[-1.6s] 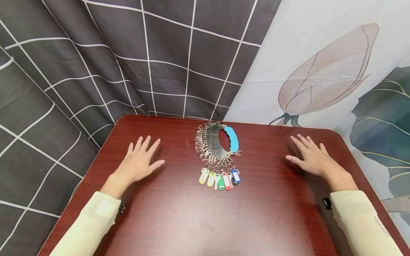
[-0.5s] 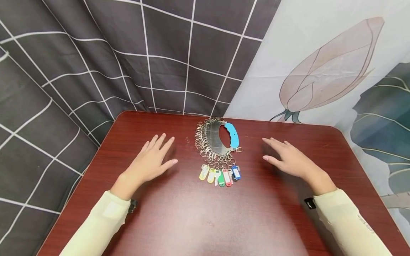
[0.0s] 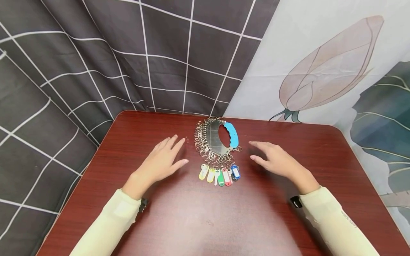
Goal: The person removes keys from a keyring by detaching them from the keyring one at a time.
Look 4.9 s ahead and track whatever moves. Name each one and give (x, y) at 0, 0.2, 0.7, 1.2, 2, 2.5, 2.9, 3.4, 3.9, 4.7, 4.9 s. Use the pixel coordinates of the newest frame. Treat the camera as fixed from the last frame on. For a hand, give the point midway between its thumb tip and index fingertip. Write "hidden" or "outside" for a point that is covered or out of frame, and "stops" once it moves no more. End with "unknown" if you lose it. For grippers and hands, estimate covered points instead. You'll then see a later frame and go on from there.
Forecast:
key with blue tag: (235, 172) (235, 172) (235, 172) (235, 172) (239, 168) (241, 166) (240, 164) (238, 160) (239, 159) (235, 155) (235, 156)
left hand: (187, 150) (192, 150) (202, 152) (211, 153) (223, 157) (228, 155) (231, 157) (234, 157) (235, 157) (234, 152) (234, 153)
right hand: (254, 150) (248, 153) (240, 162) (235, 165) (240, 164) (243, 160) (241, 157) (238, 152) stops

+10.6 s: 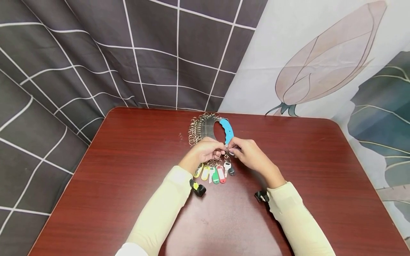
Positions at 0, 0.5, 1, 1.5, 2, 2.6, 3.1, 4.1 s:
right hand: (232, 150) (233, 149) (234, 148) (233, 148) (233, 148) (233, 148) (233, 148) (239, 143)

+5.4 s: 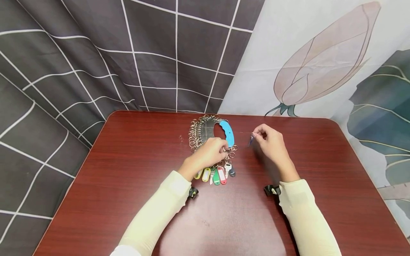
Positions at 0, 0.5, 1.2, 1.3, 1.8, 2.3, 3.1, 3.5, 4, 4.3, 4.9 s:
key with blue tag: (251, 141) (266, 132) (294, 122) (295, 123) (291, 125) (285, 128) (289, 129) stops
left hand: (230, 153) (214, 150) (201, 150) (200, 151) (200, 158) (201, 160) (207, 155) (212, 154) (218, 156) (220, 157) (224, 159)
right hand: (257, 133) (275, 124) (304, 114) (305, 115) (297, 122) (288, 125) (251, 140) (240, 153) (234, 163) (235, 164) (235, 161)

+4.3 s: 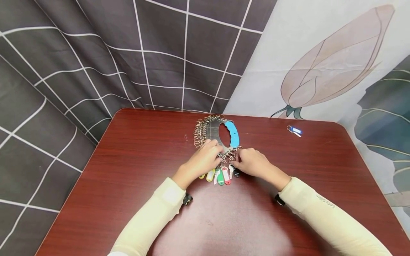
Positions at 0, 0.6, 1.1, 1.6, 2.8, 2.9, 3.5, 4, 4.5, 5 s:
key with black tag: (234, 171) (235, 170) (237, 167) (236, 162) stops
left hand: (225, 157) (229, 159) (233, 157) (236, 157) (236, 154) (236, 154) (235, 155) stops
right hand: (239, 165) (240, 162) (242, 158) (240, 153) (237, 149) stops

